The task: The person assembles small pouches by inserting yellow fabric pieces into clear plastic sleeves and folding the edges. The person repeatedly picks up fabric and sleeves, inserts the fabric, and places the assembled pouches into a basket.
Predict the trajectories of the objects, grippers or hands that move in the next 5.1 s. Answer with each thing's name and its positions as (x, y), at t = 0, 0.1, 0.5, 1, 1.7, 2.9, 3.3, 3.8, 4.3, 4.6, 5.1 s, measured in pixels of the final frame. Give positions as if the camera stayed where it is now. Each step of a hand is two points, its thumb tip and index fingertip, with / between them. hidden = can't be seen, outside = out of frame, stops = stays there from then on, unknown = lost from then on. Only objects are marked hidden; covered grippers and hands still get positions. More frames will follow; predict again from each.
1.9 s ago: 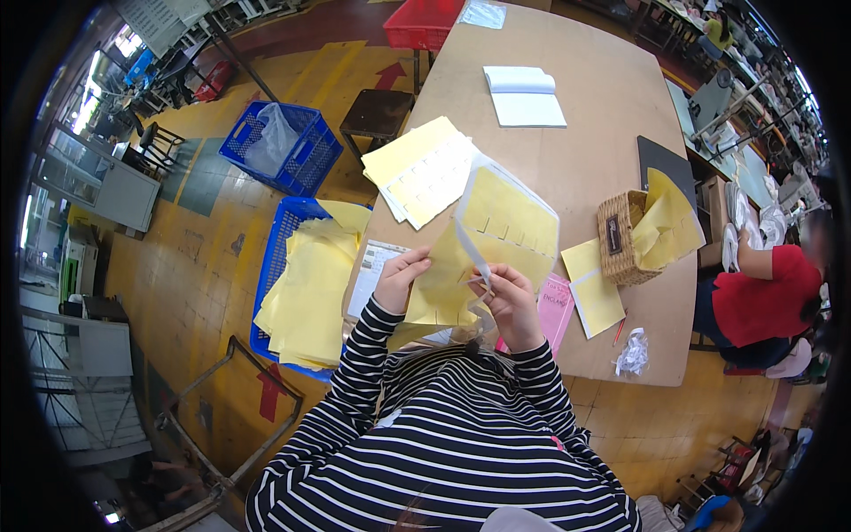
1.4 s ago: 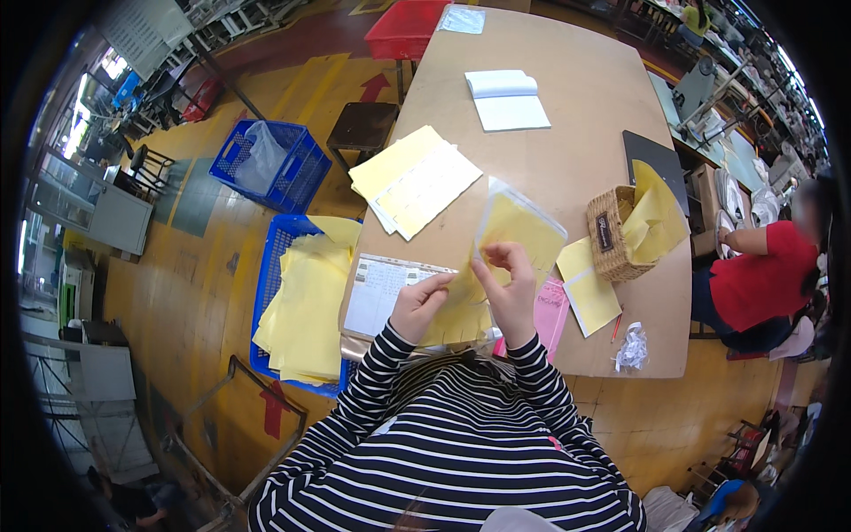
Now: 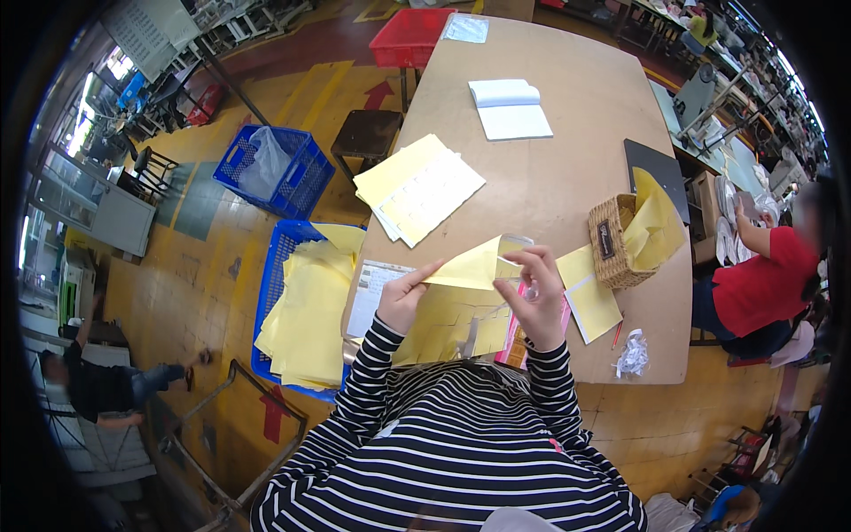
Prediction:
yellow backing sheet: (464, 293) (460, 294) (457, 308) (460, 313) (454, 295) (443, 290) (440, 290) (481, 270) (522, 311) (526, 286) (552, 273)
white sticker waste strip: (512, 253) (518, 262) (475, 281) (473, 277) (544, 292) (536, 278) (609, 276) (575, 277) (456, 286) (459, 284) (481, 326)
left hand: (422, 286)/(439, 264) (417, 284)/(435, 264) (452, 291)/(454, 264) (440, 284)/(462, 288) (375, 257)/(407, 247) (400, 259)/(414, 235) (352, 242)/(365, 221) (411, 246)/(415, 225) (457, 321)/(464, 272) (459, 314)/(473, 263) (490, 303)/(502, 275)
right hand: (496, 286)/(508, 258) (508, 280)/(522, 252) (475, 289)/(473, 273) (472, 284)/(483, 276) (580, 275)/(555, 275) (546, 276)/(550, 268) (631, 285)/(638, 278) (568, 296)/(588, 261) (466, 300)/(470, 283) (467, 302)/(468, 275) (486, 301)/(484, 269)

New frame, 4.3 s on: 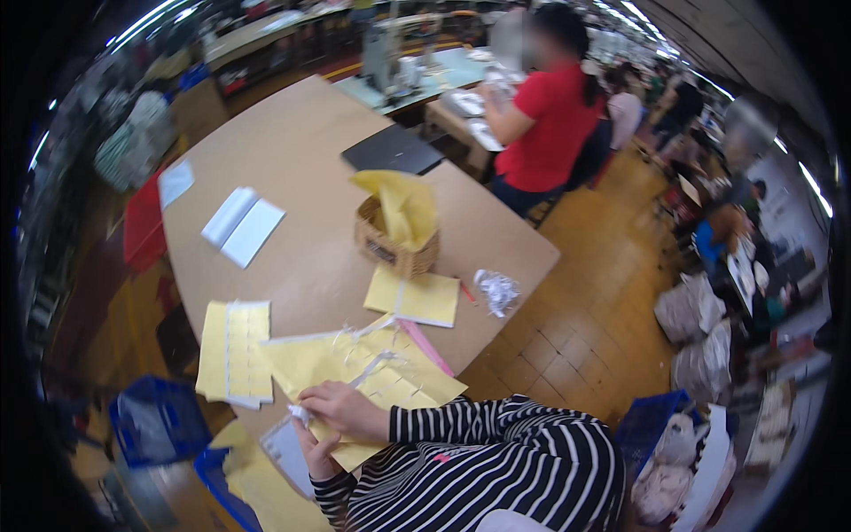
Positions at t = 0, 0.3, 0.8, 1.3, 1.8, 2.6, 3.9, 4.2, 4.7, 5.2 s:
yellow backing sheet: (362, 379) (340, 364) (339, 343) (326, 361) (328, 374) (334, 399) (336, 414) (334, 411) (345, 416) (341, 417)
white sticker waste strip: (300, 415) (296, 415) (333, 430) (361, 349) (359, 344) (355, 381) (318, 386) (318, 355) (326, 402) (320, 393)
left hand: (329, 434)/(299, 397) (323, 429)/(297, 386) (329, 403)/(318, 376) (333, 414)/(312, 375) (330, 415)/(312, 381) (338, 417)/(322, 380) (305, 409)/(274, 406) (306, 411)/(279, 402) (309, 403)/(299, 395) (306, 404)/(294, 397)
right hand: (316, 416)/(306, 404) (316, 418)/(294, 404) (320, 409)/(290, 395) (342, 329)/(329, 306) (336, 345)/(326, 318) (346, 380)/(329, 357) (297, 393)/(300, 391) (304, 357)/(297, 357) (307, 408)/(302, 399) (296, 403)/(300, 401)

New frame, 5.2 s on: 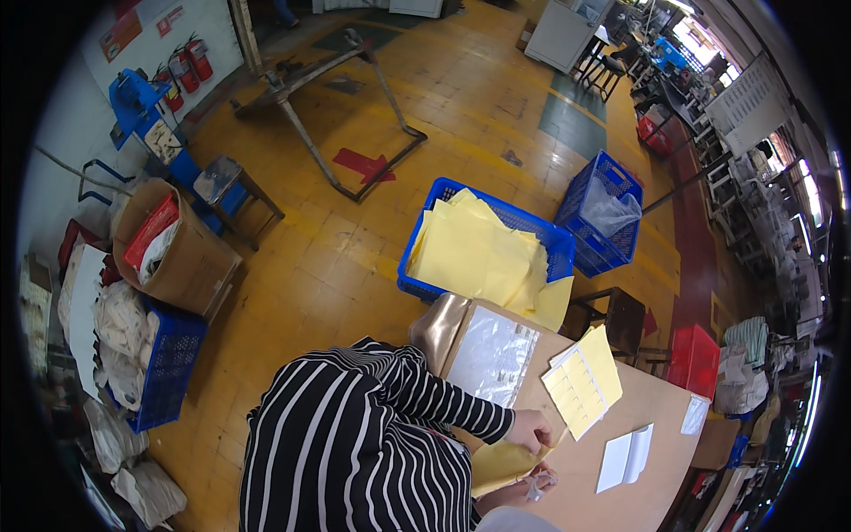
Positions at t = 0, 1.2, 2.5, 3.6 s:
yellow backing sheet: (503, 463) (555, 442) (532, 460) (542, 477)
white sticker waste strip: (535, 488) (522, 521) outside (587, 486)
left hand: (535, 454)/(545, 447) (544, 428)/(552, 423) (529, 411)/(542, 420) (548, 434)/(573, 447)
right hand: (553, 474)/(545, 463) (533, 511)/(562, 517) outside (591, 476)/(607, 465)

